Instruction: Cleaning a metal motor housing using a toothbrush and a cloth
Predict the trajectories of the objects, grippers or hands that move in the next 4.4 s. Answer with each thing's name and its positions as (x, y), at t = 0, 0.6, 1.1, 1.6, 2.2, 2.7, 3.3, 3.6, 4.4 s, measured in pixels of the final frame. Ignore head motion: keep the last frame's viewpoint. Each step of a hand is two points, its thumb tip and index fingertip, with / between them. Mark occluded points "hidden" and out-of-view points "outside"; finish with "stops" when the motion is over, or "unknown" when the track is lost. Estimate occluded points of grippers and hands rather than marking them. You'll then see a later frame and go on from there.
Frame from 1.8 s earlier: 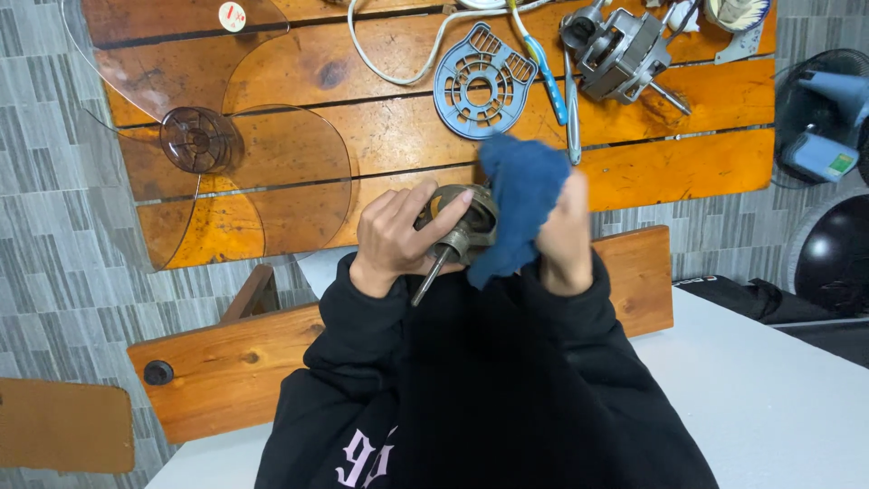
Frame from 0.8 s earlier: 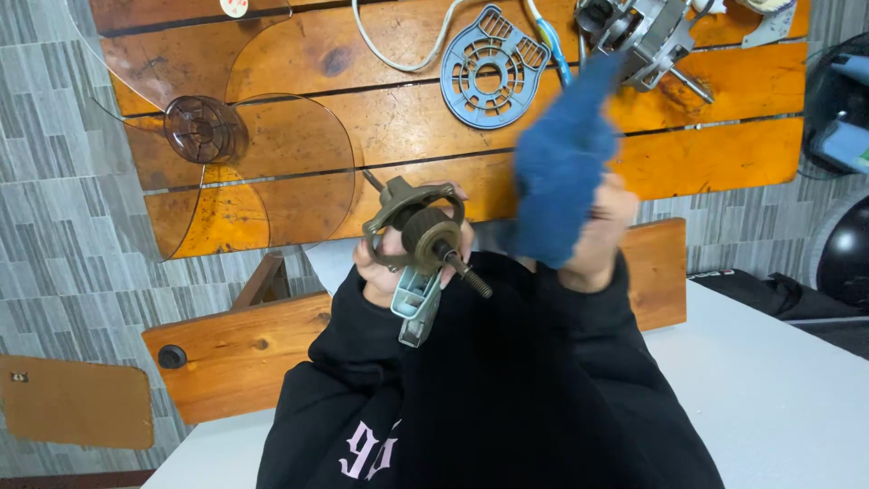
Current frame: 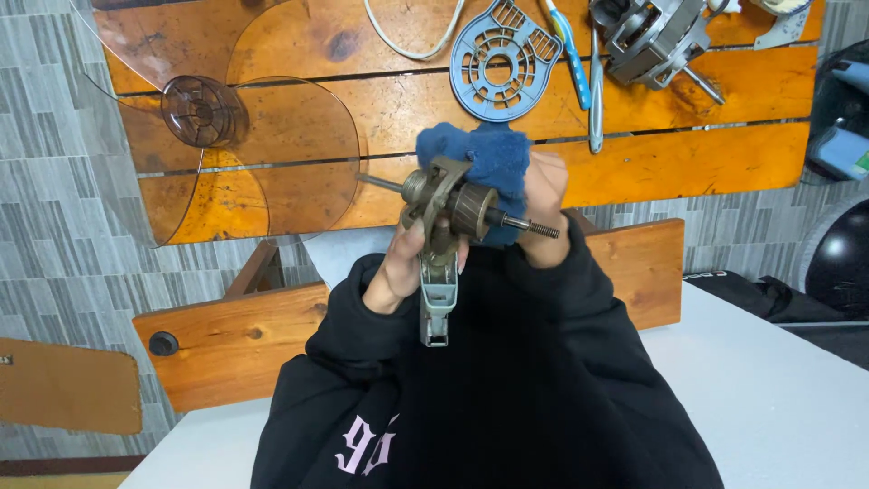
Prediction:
metal motor housing with rotor shaft: (443, 202) (444, 194) (440, 184) (445, 185) (430, 170) (439, 179) (434, 176) (425, 175) (452, 195)
blue cloth: (486, 163) (491, 160) (480, 225) (479, 234) (463, 228) (467, 236) (464, 231) (460, 227) (489, 262)
left hand: (423, 228)/(462, 217) (421, 227)/(456, 187) (428, 214)/(456, 171) (420, 206)/(438, 160) (397, 195)/(430, 158) (423, 209)/(436, 154) (423, 208)/(451, 165) (419, 201)/(446, 196) (483, 247)/(432, 146)
right hand: (464, 185)/(476, 172) (459, 204)/(483, 197) (448, 184)/(451, 193) (453, 208)/(457, 199) (435, 220)/(456, 229) (445, 223)/(453, 225) (452, 237)/(448, 231) (454, 226)/(453, 230) (489, 242)/(446, 206)

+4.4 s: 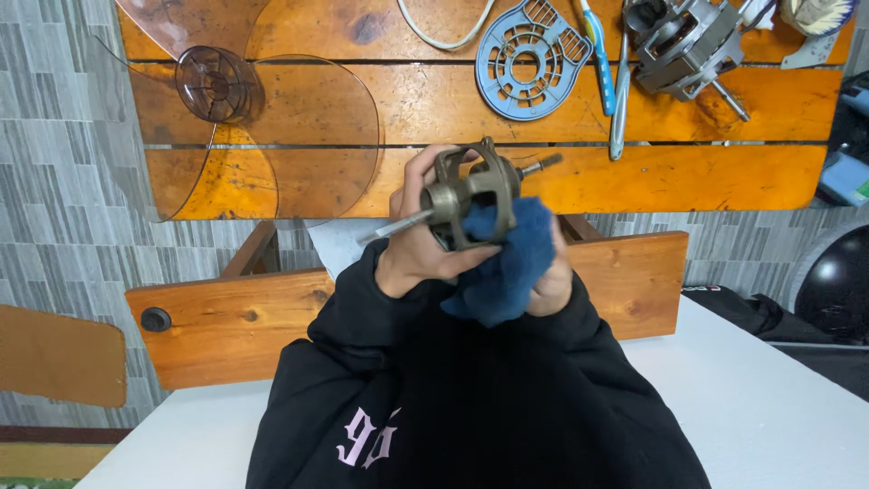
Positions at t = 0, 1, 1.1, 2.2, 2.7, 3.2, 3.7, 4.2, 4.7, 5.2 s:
metal motor housing with rotor shaft: (472, 196) (466, 200) (473, 207) (463, 215) (473, 220) (474, 212) (475, 211) (476, 214) (472, 170) (470, 170)
blue cloth: (508, 268) (489, 270) (499, 270) (500, 270) (506, 273) (500, 270) (495, 277) (495, 280) (511, 220) (504, 212)
left hand: (501, 251)/(456, 144) (501, 257)/(454, 148) (510, 250)/(457, 151) (503, 268)/(449, 161) (496, 287)/(462, 171) (510, 258)/(460, 159) (508, 267)/(464, 154) (511, 269)/(465, 156) (489, 182)/(443, 131) (474, 174)/(441, 131)
right hand: (509, 247)/(467, 207) (487, 270)/(466, 254) (486, 268)/(467, 251) (505, 271)/(497, 262) (499, 275)/(495, 234) (484, 271)/(487, 236) (471, 277)/(483, 249) (477, 276)/(477, 254) (488, 252)/(505, 241) (500, 219)/(514, 246)

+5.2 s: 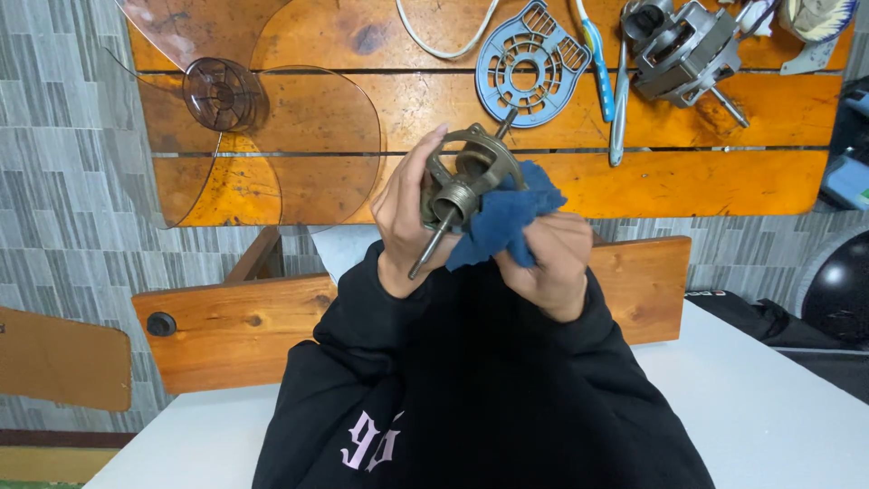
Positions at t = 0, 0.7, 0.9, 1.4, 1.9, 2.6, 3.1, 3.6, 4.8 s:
metal motor housing with rotor shaft: (471, 177) (483, 169) (489, 165) (492, 160) (507, 171) (523, 177) (525, 158) (524, 163) (482, 152)
blue cloth: (505, 217) (514, 211) (521, 213) (506, 204) (512, 212) (503, 195) (492, 182) (501, 197) (468, 282)
left hand: (475, 180)/(442, 139) (480, 173)/(457, 134) (489, 173)/(456, 130) (477, 165)/(458, 126) (477, 176)/(473, 128) (489, 188)/(496, 137) (492, 174)/(513, 131) (445, 197)/(469, 214) (519, 154)/(430, 137)
right hand: (501, 224)/(515, 251) (507, 213)/(523, 240) (519, 202)/(528, 246) (500, 221)/(503, 257) (476, 238)/(498, 266) (428, 272)/(438, 251) (413, 251)/(442, 246) (404, 275)/(444, 262) (509, 266)/(492, 251)

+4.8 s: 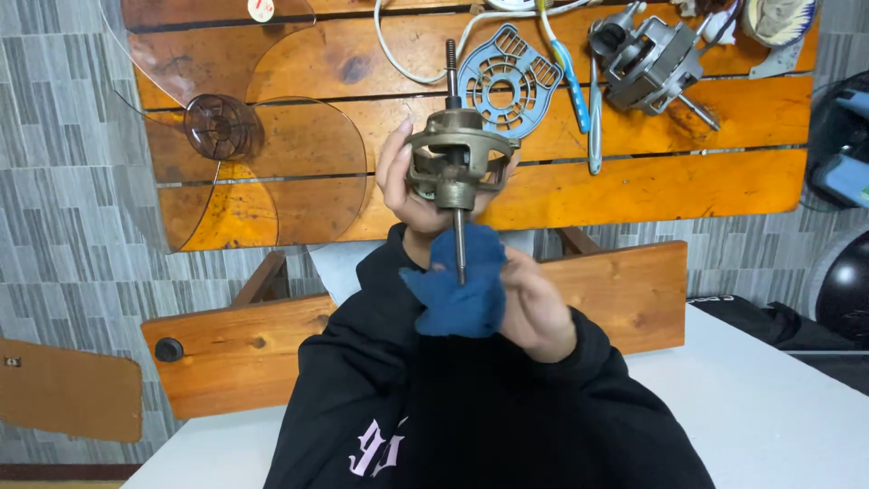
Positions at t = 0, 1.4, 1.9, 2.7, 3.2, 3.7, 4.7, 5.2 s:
metal motor housing with rotor shaft: (458, 160) (459, 214) (423, 179) (415, 186) (419, 193) (438, 205) (420, 198) (429, 204)
blue cloth: (459, 288) (558, 212) (537, 178) (562, 158) (504, 185) (512, 208) (507, 220) (511, 225)
left hand: (493, 160)/(409, 149) (431, 247)/(462, 170) (409, 209)/(447, 191) (405, 215)/(430, 177) (414, 227)/(420, 158) (443, 245)/(437, 164) (404, 214)/(440, 196) (422, 229)/(437, 171)
right hand: (499, 271)/(481, 256) (561, 189)/(560, 194) (564, 195)/(543, 186) (616, 151)/(604, 132) (548, 181)/(542, 162) (543, 170)/(528, 214) (513, 212)/(513, 217) (509, 221)/(517, 218)

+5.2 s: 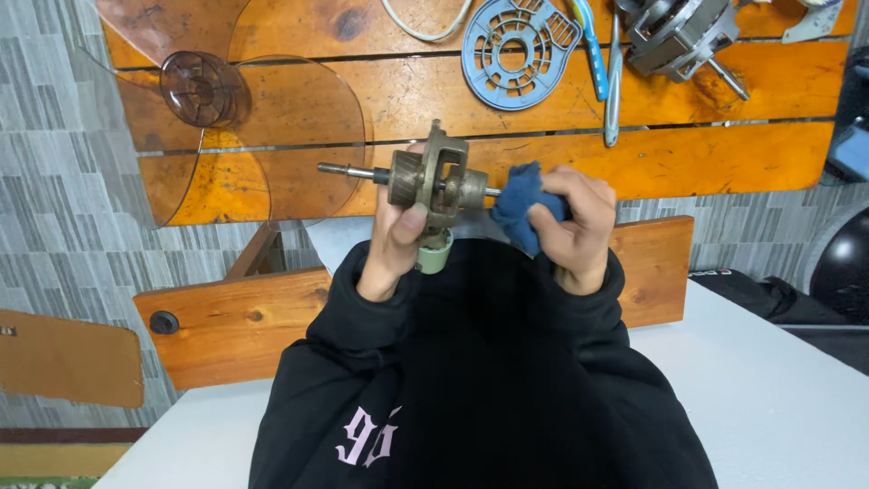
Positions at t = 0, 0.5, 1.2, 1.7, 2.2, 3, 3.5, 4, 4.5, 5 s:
metal motor housing with rotor shaft: (436, 182) (447, 187) (447, 178) (446, 184) (451, 172) (447, 158) (451, 169) (450, 166) (403, 165) (404, 174)
blue cloth: (524, 205) (526, 209) (551, 166) (502, 200) (507, 197) (500, 190) (506, 196) (512, 193) (597, 169) (540, 193)
left hand: (429, 210)/(444, 145) (451, 218)/(455, 143) (443, 206)/(444, 141) (448, 223)/(447, 137) (453, 194)/(457, 144) (440, 169)/(458, 154) (454, 192)/(458, 154) (453, 197)/(459, 131) (388, 207)/(405, 128) (392, 208)/(416, 156)
right hand: (522, 201)/(530, 198) (532, 199)/(543, 210) (592, 153)/(575, 137) (504, 190)/(515, 170) (510, 183)/(509, 175) (504, 171)/(505, 177) (509, 182)/(505, 183) (517, 179)/(512, 176) (665, 131)/(631, 167) (584, 204)/(559, 174)

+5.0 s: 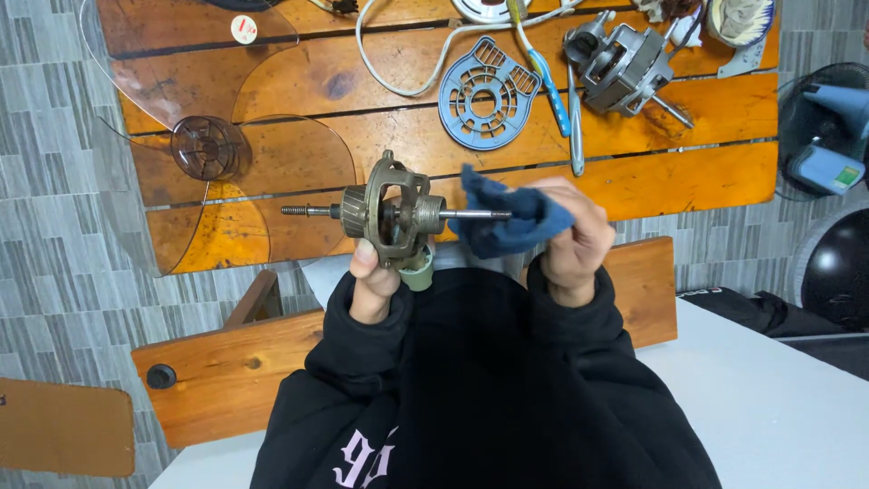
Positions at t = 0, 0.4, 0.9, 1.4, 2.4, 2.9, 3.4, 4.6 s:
metal motor housing with rotor shaft: (392, 213) (407, 229) (425, 245) (431, 232) (441, 236) (423, 229) (428, 234) (428, 224)
blue cloth: (513, 220) (494, 227) (502, 252) (507, 243) (511, 255) (492, 245) (489, 249) (492, 236)
left hand: (382, 244)/(402, 197) (397, 284)/(418, 180) (423, 305)/(433, 199) (454, 250)/(453, 198) (441, 271)/(446, 184) (408, 245)/(440, 189) (417, 259)/(445, 188) (412, 244)/(444, 181)
right hand: (551, 226)/(529, 203) (502, 226)/(501, 216) (522, 222)/(527, 246) (520, 231)/(521, 242) (523, 224)/(542, 257) (508, 245)/(504, 247) (502, 254)/(506, 254) (497, 253)/(500, 236)

